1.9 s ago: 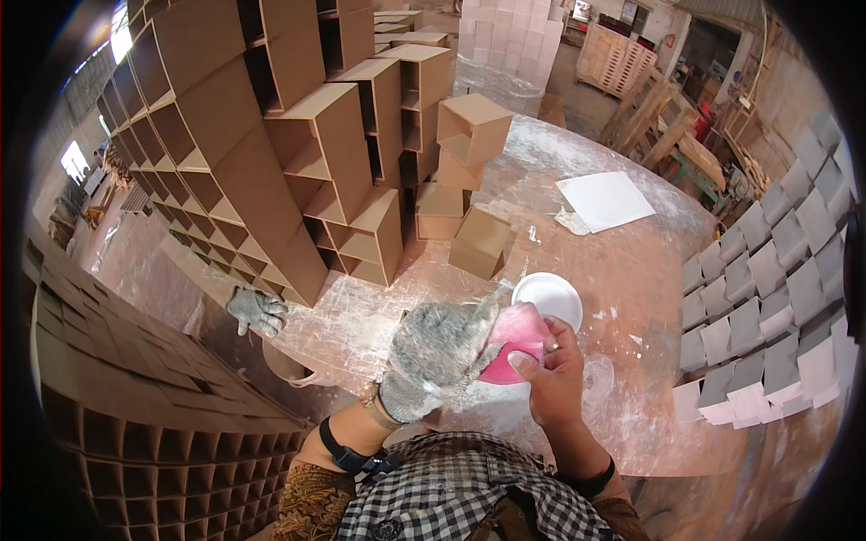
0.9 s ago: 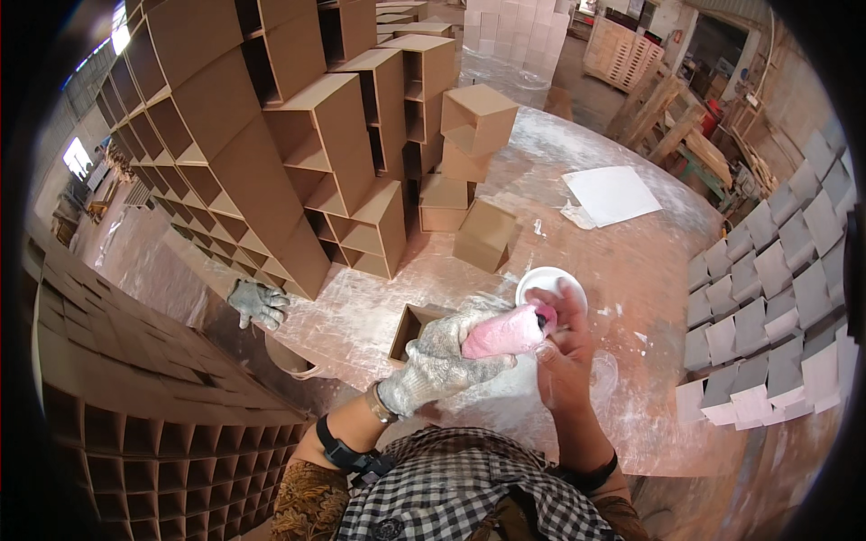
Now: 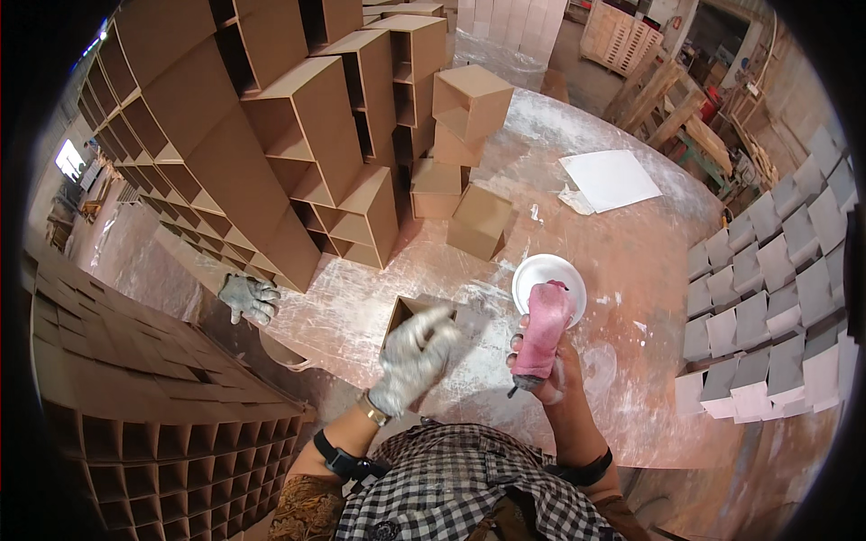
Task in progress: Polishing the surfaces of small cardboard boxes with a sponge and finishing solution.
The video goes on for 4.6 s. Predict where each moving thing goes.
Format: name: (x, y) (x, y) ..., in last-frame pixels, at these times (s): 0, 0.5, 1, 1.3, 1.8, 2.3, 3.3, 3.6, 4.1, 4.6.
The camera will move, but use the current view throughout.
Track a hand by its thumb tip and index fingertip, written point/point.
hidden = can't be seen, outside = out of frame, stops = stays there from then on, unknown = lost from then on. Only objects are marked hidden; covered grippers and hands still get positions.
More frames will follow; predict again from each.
pink sponge applicator: (541, 333) (518, 348) (516, 353) (493, 349) (494, 349) (492, 333) (478, 284) (485, 360) (482, 372) (496, 368)
small open cardboard box: (426, 331) (434, 332) (460, 326) (459, 326) (457, 326) (463, 323) (473, 326) stops
left hand: (458, 343)/(452, 317) (443, 348)/(442, 328) (464, 359)/(474, 338) (457, 357)/(464, 344) (454, 358)/(460, 348) (464, 359)/(474, 340) (459, 360)/(470, 343) (460, 361)/(463, 340) (457, 358)/(468, 341) (453, 362)/(463, 345)
right hand: (562, 320)/(526, 314) (531, 333)/(515, 334) (526, 349)/(531, 329) (499, 351)/(508, 324) (499, 353)/(500, 326) (498, 341)/(500, 318) (485, 296)/(479, 274) (490, 364)/(486, 348) (486, 370)/(481, 358) (501, 367)/(499, 348)

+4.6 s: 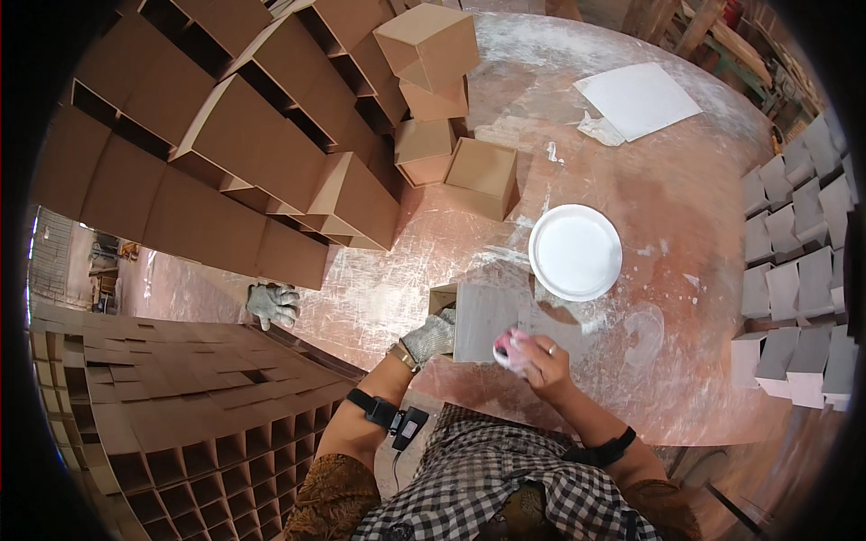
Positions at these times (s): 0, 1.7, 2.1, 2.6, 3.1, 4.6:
pink sponge applicator: (514, 352) (557, 355) (561, 285) (565, 302) (560, 386) (579, 359)
small open cardboard box: (476, 318) (522, 321) (520, 315) (522, 314) (519, 317) (497, 316)
left hand: (474, 342)/(485, 320) (535, 344)/(534, 313) (534, 348)/(534, 312) (535, 344)/(535, 314) (533, 347)/(537, 304) (497, 340)/(496, 323)
right hand: (521, 350)/(515, 330) (562, 363)/(553, 344) (575, 308)/(564, 288) (577, 321)/(565, 301) (569, 396)/(563, 380) (589, 343)/(579, 327)

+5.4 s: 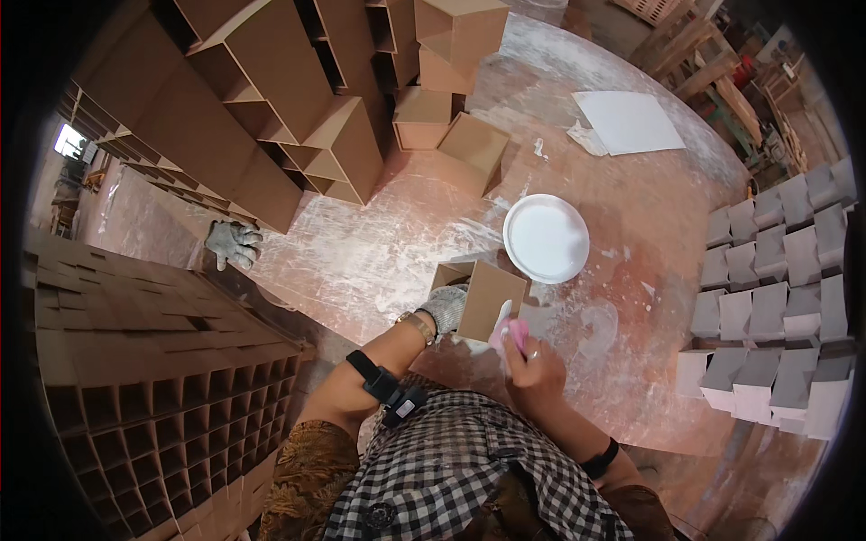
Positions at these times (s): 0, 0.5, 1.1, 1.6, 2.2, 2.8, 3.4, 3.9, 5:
pink sponge applicator: (514, 338) (532, 294) (508, 322) (501, 322) (513, 257) (503, 276) (508, 338) (523, 313) (511, 324)
left hand: (482, 317)/(478, 300) (487, 310)/(480, 300) (489, 313)/(483, 301) (491, 313)/(484, 300) (503, 312)/(497, 304) (493, 319)/(488, 308) (486, 315)/(478, 302) (481, 311)/(479, 300) (472, 315)/(472, 294)
right hand: (517, 347)/(512, 326) (531, 318)/(530, 296) (511, 344)/(508, 316) (505, 341)/(502, 316) (516, 289)/(511, 261) (508, 312)/(499, 286) (518, 354)/(511, 328) (528, 335)/(527, 307) (526, 337)/(520, 313)

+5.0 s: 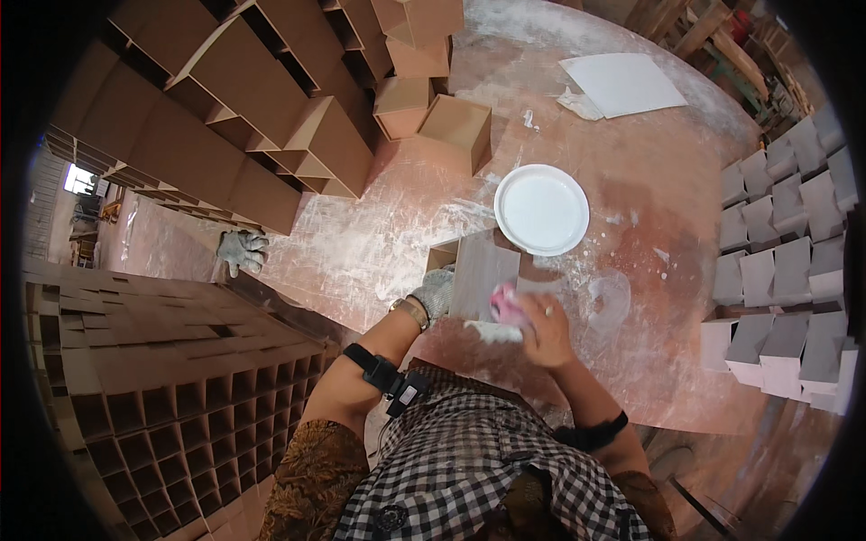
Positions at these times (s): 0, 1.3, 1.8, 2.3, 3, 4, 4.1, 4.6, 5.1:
pink sponge applicator: (509, 306) (508, 253) (488, 262) (486, 266) (475, 367) (515, 283) (516, 274) (477, 306) (482, 300)
small open cardboard box: (474, 277) (478, 279) (474, 282) (475, 284) (481, 282) (444, 275) stops
left hand: (475, 299)/(475, 279) (485, 303)/(480, 280) (490, 296)/(488, 280) (491, 299)/(486, 287) (483, 299)/(481, 276) (463, 293)/(455, 271) (457, 302)/(455, 280) (457, 324)/(446, 319) (458, 321)/(446, 317)
right hand: (527, 319)/(516, 294) (519, 277)/(511, 251) (510, 279)/(498, 255) (513, 285)/(499, 257) (496, 368)/(486, 350) (520, 293)/(524, 258) (521, 283)/(521, 248) (498, 308)/(474, 283) (503, 310)/(477, 292)

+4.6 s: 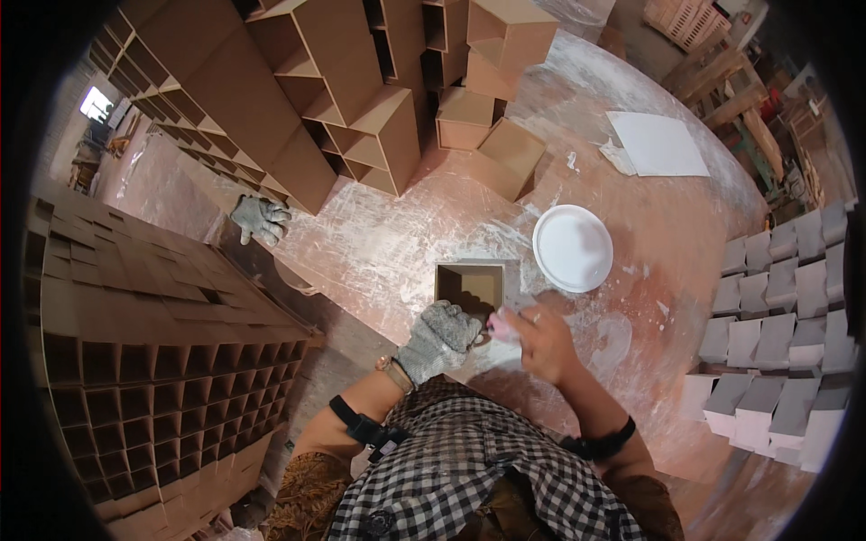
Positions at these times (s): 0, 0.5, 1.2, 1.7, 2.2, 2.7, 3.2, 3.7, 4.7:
pink sponge applicator: (505, 326) (511, 321) (513, 337) (504, 257) (543, 343) (563, 346) (532, 299) (524, 312) (575, 363)
small open cardboard box: (475, 296) (476, 295) (477, 293) (478, 292) (467, 282) (492, 293) (491, 296) (492, 296) (472, 297)
left hand: (479, 340)/(468, 334) (481, 337)/(468, 332) (481, 335)/(469, 331) (479, 336)/(469, 329) (483, 325)/(473, 320) (498, 308)/(497, 295) (497, 322)/(509, 289) (494, 319)/(507, 291) (479, 315)/(486, 279)
right hand: (523, 331)/(507, 305) (527, 334)/(508, 313) (531, 351)/(510, 334) (524, 266)/(509, 244) (555, 354)/(551, 331) (570, 334)/(566, 317) (538, 325)/(529, 301) (533, 340)/(519, 318) (589, 350)/(582, 331)

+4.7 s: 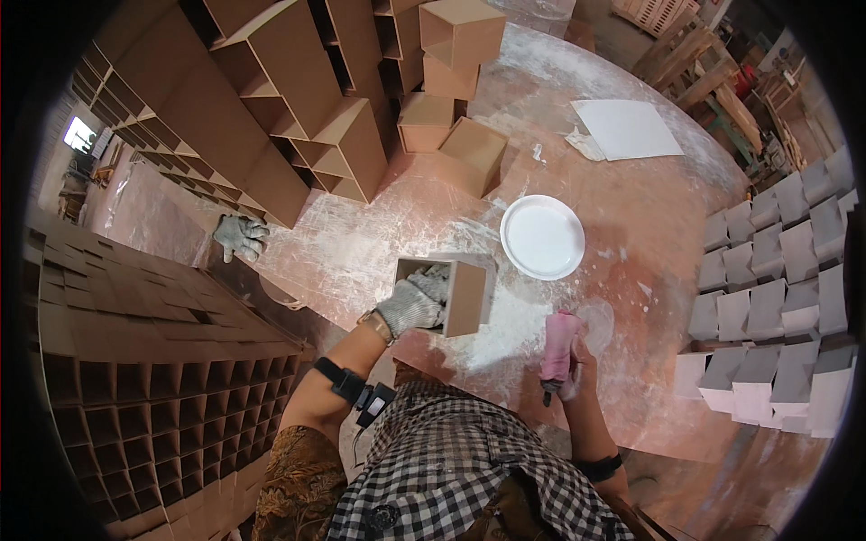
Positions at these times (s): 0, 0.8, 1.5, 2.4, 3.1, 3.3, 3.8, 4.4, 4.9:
pink sponge applicator: (556, 352) (556, 253) (555, 274) (509, 305) (484, 331) (491, 272) (473, 321) (477, 331) (483, 330)
small open cardboard box: (447, 295) (470, 301) (470, 301) (474, 298) (474, 302) (469, 298) (477, 299) stops
left hand: (454, 312)/(459, 276) (483, 320)/(489, 285) (477, 320)/(482, 286) (476, 315)/(479, 289) (475, 319)/(479, 289) (475, 316)/(477, 285) (472, 316)/(473, 290) (482, 321)/(483, 299) (481, 314)/(482, 291)
right hand: (570, 337)/(561, 320) (562, 258)/(559, 247) (563, 289)/(558, 269) (531, 322)/(518, 298) (510, 331)/(494, 314) (511, 291)/(496, 272) (503, 333)/(479, 322) (503, 331)/(480, 322) (511, 328)/(489, 315)

